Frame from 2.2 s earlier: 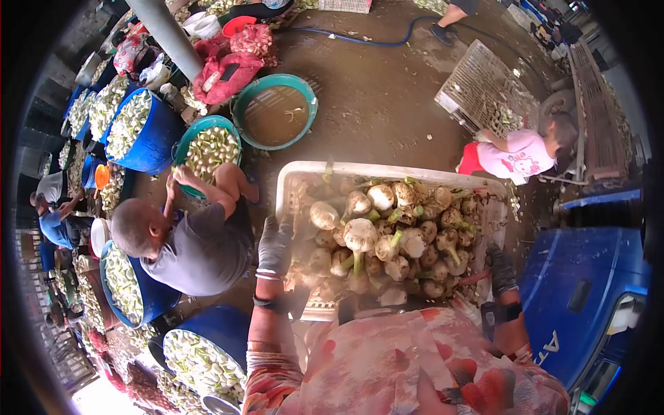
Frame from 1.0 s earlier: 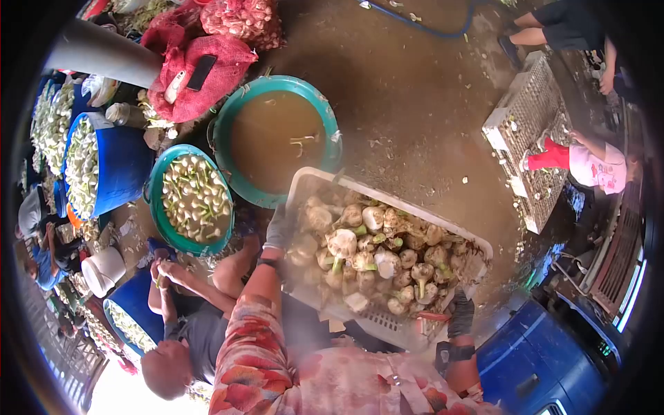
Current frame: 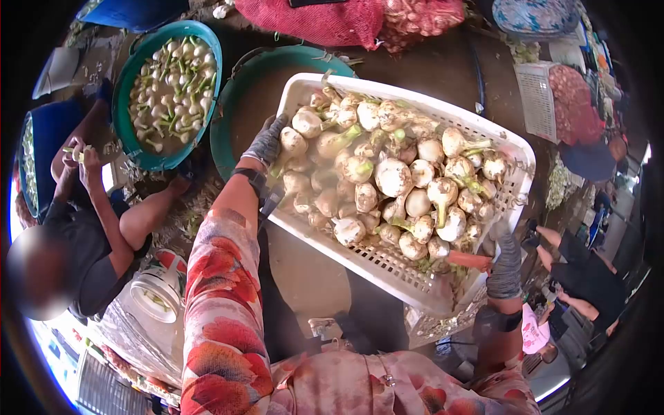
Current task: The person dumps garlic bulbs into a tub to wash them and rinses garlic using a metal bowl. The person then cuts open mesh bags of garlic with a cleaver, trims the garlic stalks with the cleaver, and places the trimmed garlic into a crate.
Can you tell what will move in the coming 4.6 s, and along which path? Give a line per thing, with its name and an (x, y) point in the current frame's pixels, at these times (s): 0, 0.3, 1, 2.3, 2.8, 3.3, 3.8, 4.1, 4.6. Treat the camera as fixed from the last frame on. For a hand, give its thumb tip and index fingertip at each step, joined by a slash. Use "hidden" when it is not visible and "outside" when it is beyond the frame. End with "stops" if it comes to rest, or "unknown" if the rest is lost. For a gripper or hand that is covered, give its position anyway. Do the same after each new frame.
white plastic crate: (399, 192) (394, 198) (392, 187) (405, 188) (437, 203) (426, 199) (476, 221) (490, 238) (493, 264)
pile of muddy garlic bulbs: (392, 176) (383, 175) (380, 161) (329, 136) (321, 132) (297, 135) (324, 139) (341, 144) (351, 159)
left hand: (283, 115)/(284, 114) (284, 120)/(284, 117) (476, 304)/(464, 262) (480, 296)/(464, 290) (489, 362)/(451, 366) (369, 341)/(347, 328) (397, 352)/(399, 342) (452, 365)/(439, 355) (480, 405)/(472, 386)
right hand: (503, 228)/(492, 235) (479, 250)/(482, 250) (495, 245)/(478, 251) (483, 224)/(473, 220) (532, 265)/(517, 258) (527, 269)/(511, 263) (559, 299)/(551, 292) (564, 308)/(554, 314) (566, 335)/(557, 325)

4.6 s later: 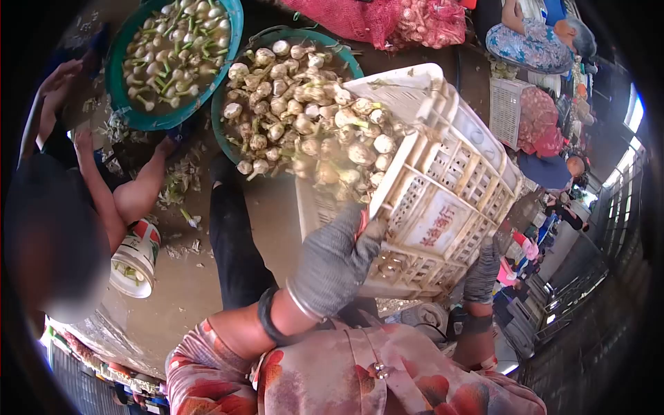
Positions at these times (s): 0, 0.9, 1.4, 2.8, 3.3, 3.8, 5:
white plastic crate: (410, 187) (425, 188) (421, 201) (403, 186) stops
pile of muddy garlic bulbs: (301, 116) (288, 106) stops
left hand: (374, 221)/(369, 217) (457, 261)/(450, 245) (472, 256)/(468, 246) (315, 86)/(319, 66) (314, 68)/(316, 50) (310, 99)/(313, 76) (279, 147)/(272, 133)
right hand: (488, 238)/(478, 233) (505, 250)/(500, 244) (493, 262)/(497, 259) (326, 75)/(338, 60) (326, 74)/(328, 71) (314, 102)/(320, 82) (281, 160)/(295, 138)

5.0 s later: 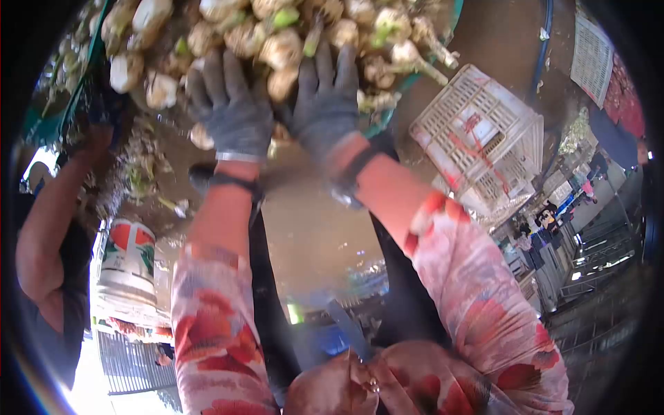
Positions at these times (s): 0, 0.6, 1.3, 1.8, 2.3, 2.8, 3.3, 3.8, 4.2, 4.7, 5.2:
garlic bulb with long stalk: hidden hidden (182, 167) (182, 167) (127, 172) outside outside outside hidden hidden hidden
garlic bulb with green stalk: hidden hidden hidden hidden hidden hidden hidden (201, 2) (188, 47) hidden hidden
small garlic bulb: hidden hidden hidden hidden (159, 174) (159, 174) (159, 174) (159, 174) (172, 167) hidden hidden
left hand: (264, 77)/(234, 50) (256, 152)/(218, 143) (232, 159)/(229, 149) (168, 158)/(135, 159) (134, 190)/(133, 169) (112, 61)/(105, 59) (129, 52)/(124, 49) (134, 69)/(90, 55) (179, 167)/(165, 164) (219, 8)/outside unknown
right hand: (277, 103)/(302, 50) (269, 145)/(244, 113) (224, 169)/(233, 151) (199, 144)/(173, 86) (204, 144)/(179, 134) outside outside outside outside outside outside

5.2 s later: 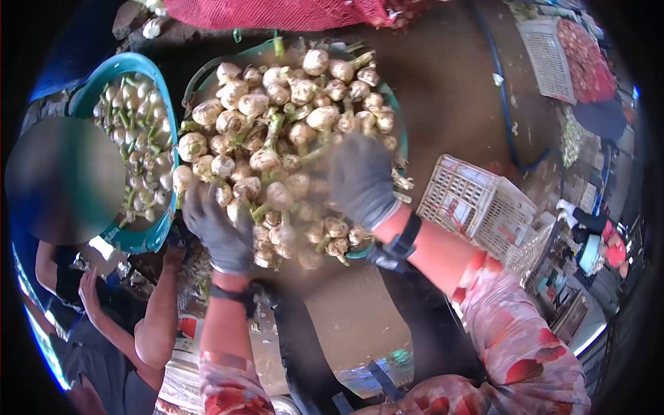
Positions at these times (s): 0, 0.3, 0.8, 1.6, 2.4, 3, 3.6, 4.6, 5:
white bucket with green and red label: (187, 363) (187, 363) (182, 371) (176, 380) (197, 366) (248, 374) (132, 255) (191, 365) (307, 368)
left hand: (246, 202)/(212, 179) (225, 156)/(194, 146) (224, 157)/(195, 142) (188, 386)/(187, 383) (202, 388)/(206, 386) outside (74, 271)/(75, 256) (100, 354)/(109, 332) outside/(262, 414)
right hand: (332, 168)/(332, 151) (255, 123)/(254, 90) (260, 124)/(259, 95) (252, 347)/(243, 329) (198, 331)/(207, 325) (325, 347)/(319, 344) (236, 287)/(249, 273) (365, 405)/(376, 401) (449, 233)/(458, 233)

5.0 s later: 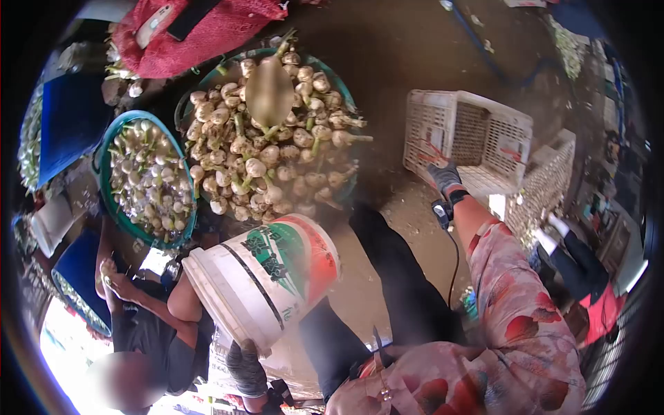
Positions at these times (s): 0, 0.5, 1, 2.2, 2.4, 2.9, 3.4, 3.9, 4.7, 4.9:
white bucket with green and red label: (262, 282) (283, 282) (280, 338) (239, 381) (241, 371) (236, 369) (232, 336) (238, 327) stops
left hand: (247, 339)/(248, 331) (303, 371)/(296, 366) (284, 413)/(280, 400) (230, 407)/(234, 403) (232, 399)/(238, 395) (226, 402)/(230, 399) (218, 380)/(220, 378) (200, 405)/(201, 399) (193, 383)/(192, 381) (193, 382)/(192, 378)
right hand: (429, 163)/(443, 162) (466, 201)/(467, 200) (474, 263)/(480, 249) (206, 406)/(206, 400) (184, 405)/(184, 393) (183, 381)/(184, 377) (178, 373)/(177, 369) (180, 391)/(180, 388) stops

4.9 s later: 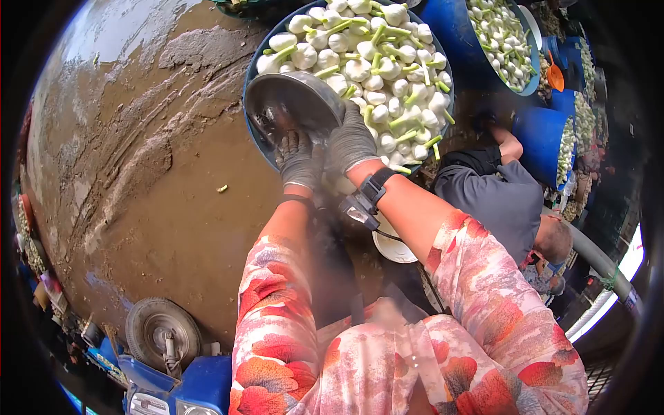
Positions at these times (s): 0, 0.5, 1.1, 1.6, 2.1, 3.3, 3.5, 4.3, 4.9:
metal bowl: (294, 114) (294, 112) (299, 120) (313, 121) (399, 252) (500, 302) (502, 307) (376, 167) (335, 139)
left hand: (319, 147)/(299, 130) (316, 143)/(304, 134) (301, 166)/(303, 159) (281, 201)/(280, 193) (390, 194)/(380, 182) (453, 260)/(444, 254) (454, 263)/(449, 256) (364, 210)/(339, 190) (356, 195)/(345, 169)
right hand: (338, 130)/(347, 104) (339, 121)/(347, 103) (339, 123)/(339, 111) (361, 151)/(361, 153) (416, 271)/(418, 272) (495, 306)/(493, 310) (496, 306)/(498, 308) (408, 183)/(412, 167) (371, 160)/(378, 139)

